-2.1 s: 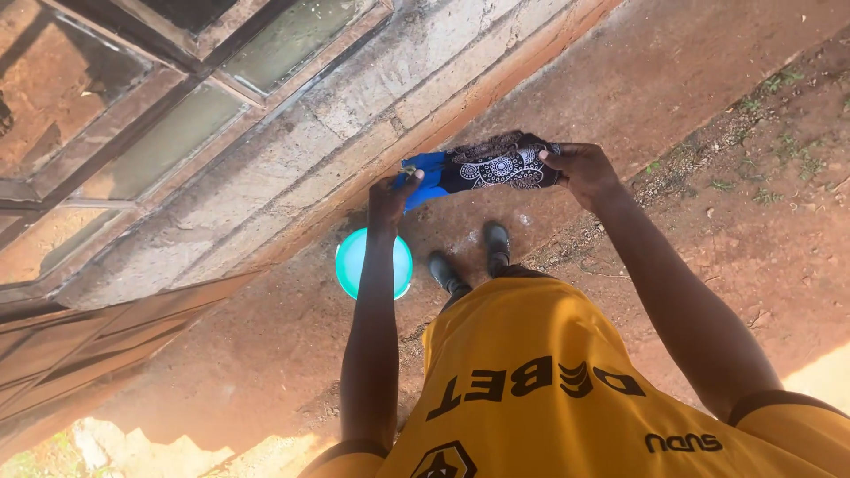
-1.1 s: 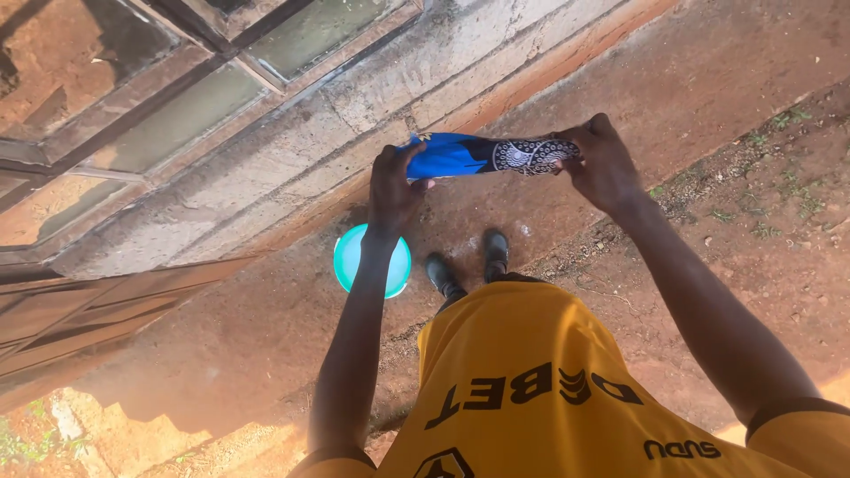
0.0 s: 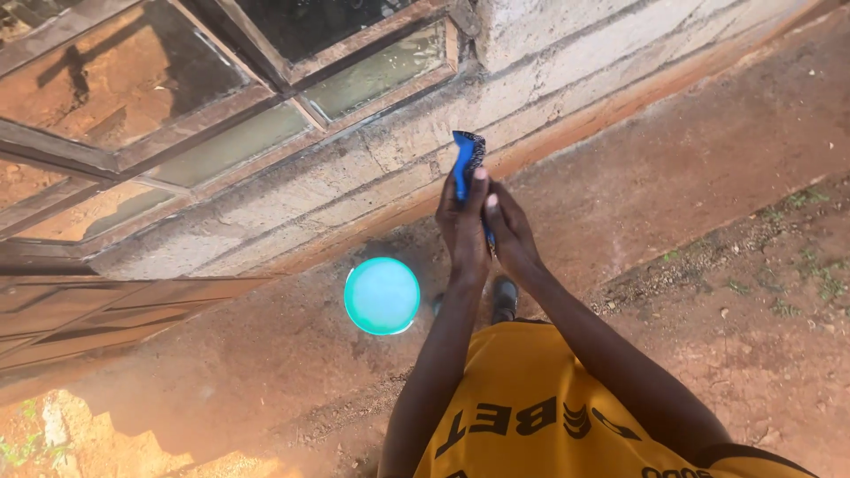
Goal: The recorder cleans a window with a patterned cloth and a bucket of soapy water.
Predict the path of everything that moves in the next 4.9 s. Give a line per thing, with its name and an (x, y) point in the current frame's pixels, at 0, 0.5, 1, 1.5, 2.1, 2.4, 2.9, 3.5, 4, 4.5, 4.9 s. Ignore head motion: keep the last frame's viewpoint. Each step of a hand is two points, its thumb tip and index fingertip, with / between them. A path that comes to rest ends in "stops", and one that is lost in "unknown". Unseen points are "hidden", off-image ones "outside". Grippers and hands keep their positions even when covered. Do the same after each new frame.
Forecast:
blue and black patterned cloth: (469, 159) (537, 156) outside outside outside outside outside outside outside outside outside
left hand: (482, 179)/(473, 161) (630, 217)/(620, 164) (405, 100)/(387, 50) (82, 33)/outside outside/(86, 39) outside/(85, 35) (35, 21)/outside outside outside outside outside
right hand: (492, 200)/(484, 176) (591, 168)/(574, 147) (492, 27)/outside outside (79, 19)/outside (206, 50)/outside (252, 58)/outside outside outside outside (378, 3)/outside

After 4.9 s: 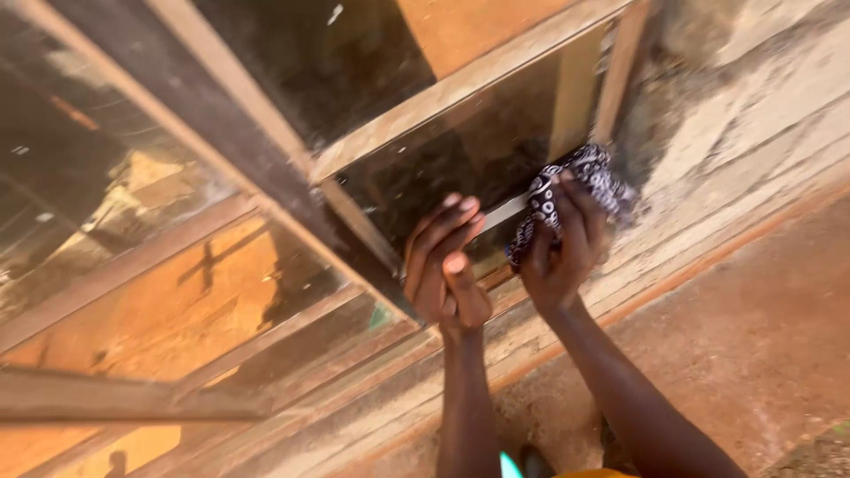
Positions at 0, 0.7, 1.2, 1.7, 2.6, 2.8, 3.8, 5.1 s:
blue and black patterned cloth: (574, 197) (479, 234) (447, 216) (417, 184) (173, 60) (324, 185) (417, 193) (321, 76)
left hand: (451, 253)/(472, 215) (341, 334)/(397, 279) (314, 363)/(358, 290) (303, 360)/(352, 281) (364, 367)/(390, 306) (377, 371)/(401, 315) (297, 384)/(306, 320) (316, 347)/(330, 306)
right hand: (547, 221)/(555, 188) (471, 265)/(456, 243) (435, 225)/(431, 203) (390, 219)/(373, 189) (124, 172)/(63, 179) (254, 261)/(192, 264) (394, 283)/(345, 264) (209, 94)/(150, 90)

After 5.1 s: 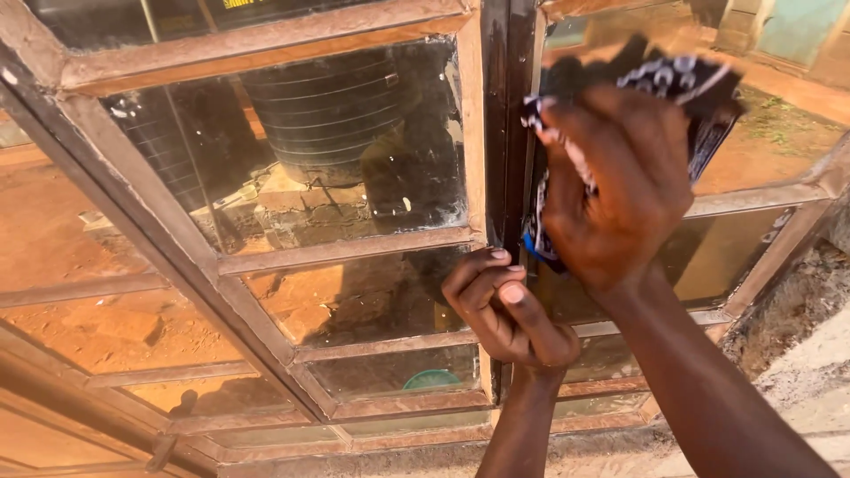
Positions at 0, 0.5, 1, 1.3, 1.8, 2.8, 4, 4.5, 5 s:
blue and black patterned cloth: (644, 113) (636, 149) (606, 206) (533, 327) outside (476, 473) outside outside outside
left hand: (507, 290)/(515, 272) (497, 293)/(510, 278) (470, 284)/(495, 270) (416, 326)/(421, 298) outside outside outside/(469, 476) outside outside
right hand: (562, 111)/(557, 99) (551, 157)/(545, 149) (540, 225)/(521, 210) (496, 286)/(485, 269) (436, 434)/outside (475, 458)/(485, 444) (460, 458)/(474, 461) outside outside

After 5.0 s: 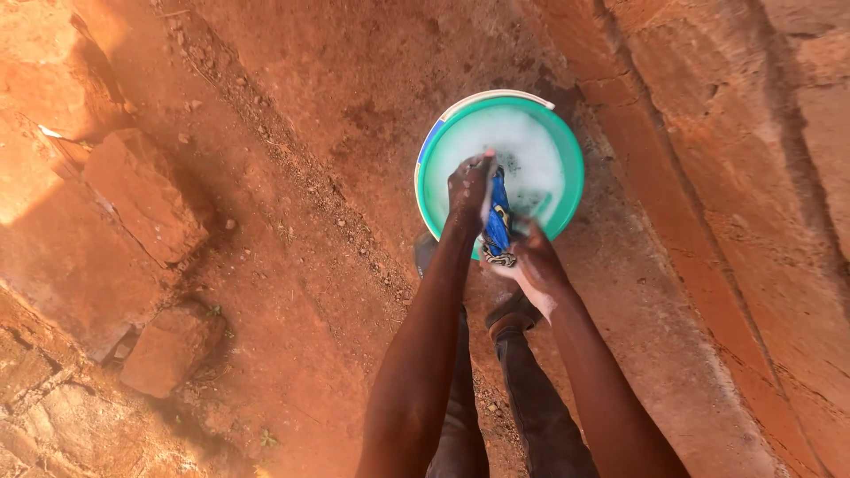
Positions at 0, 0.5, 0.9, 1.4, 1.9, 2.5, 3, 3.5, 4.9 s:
blue and black patterned cloth: (497, 219) (512, 220) (538, 253) (525, 219) (477, 190) (469, 184) (512, 160) hidden hidden
left hand: (491, 152)/(488, 162) (507, 155)/(526, 167) (474, 161)/(511, 155) (520, 139)/(527, 122) (478, 157)/(471, 142) (421, 157)/(451, 152) (440, 133)/(435, 65) unknown
right hand: (504, 240)/(498, 225) (505, 205)/(491, 202) (544, 213)/(526, 213) (522, 203)/(524, 220) (468, 216)/(484, 218) (452, 227)/(502, 180) (568, 207)/(583, 158) unknown

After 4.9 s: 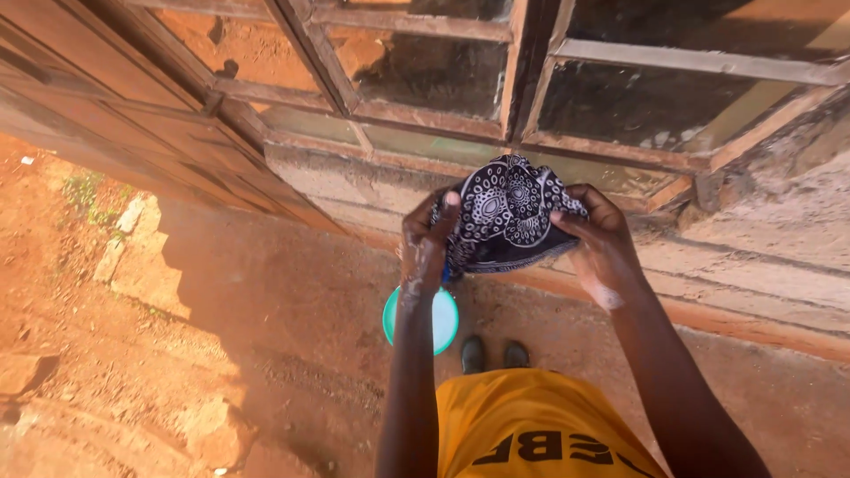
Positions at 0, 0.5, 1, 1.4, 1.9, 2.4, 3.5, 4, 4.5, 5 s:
blue and black patterned cloth: (507, 215) (495, 243) (496, 229) (507, 242) (529, 258) (498, 208) outside outside outside outside
left hand: (456, 196)/(471, 186) (493, 213)/(488, 209) (454, 177)/(454, 182) (484, 210)/(493, 206) (459, 205)/(452, 209) (468, 270)/(483, 231) unknown
right hand: (558, 212)/(563, 196) (500, 234)/(507, 200) (525, 233)/(528, 207) (523, 250)/(515, 217) (527, 252)/(529, 232) (477, 281)/(467, 243) unknown

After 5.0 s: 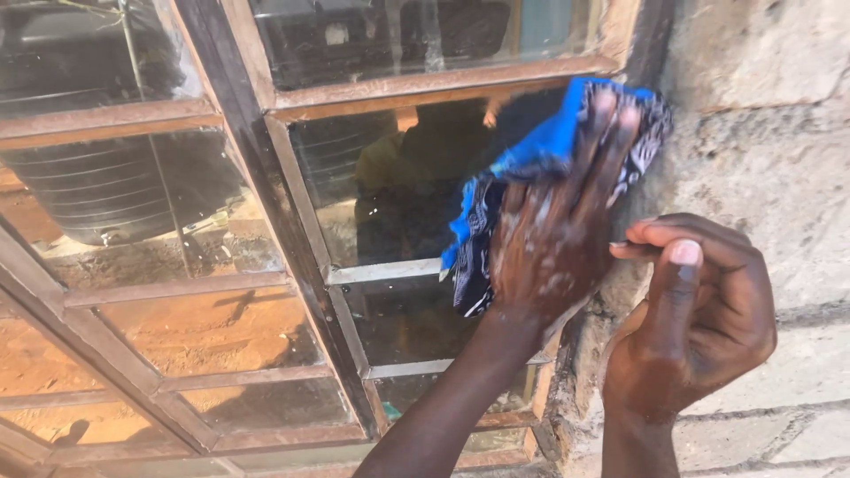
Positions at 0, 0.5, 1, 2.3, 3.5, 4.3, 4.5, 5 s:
blue and black patterned cloth: (551, 179) (534, 244) (532, 277) (496, 201) (344, 211) (382, 258) (352, 224) (364, 249)
left hand: (611, 219)/(622, 129) (591, 265)/(610, 209) (573, 282)/(593, 242) (273, 225)/(280, 210) (244, 214)/(222, 191) (271, 212)/(260, 202) (267, 216)/(257, 208) (262, 217)/(253, 207)
right hand: (686, 243)/(661, 241) (676, 267)/(649, 267) (658, 284)/(638, 286) (465, 126)/(490, 123) (257, 163)/(250, 140) (315, 227)/(301, 208) (283, 179)/(274, 144) (296, 195)/(285, 181)

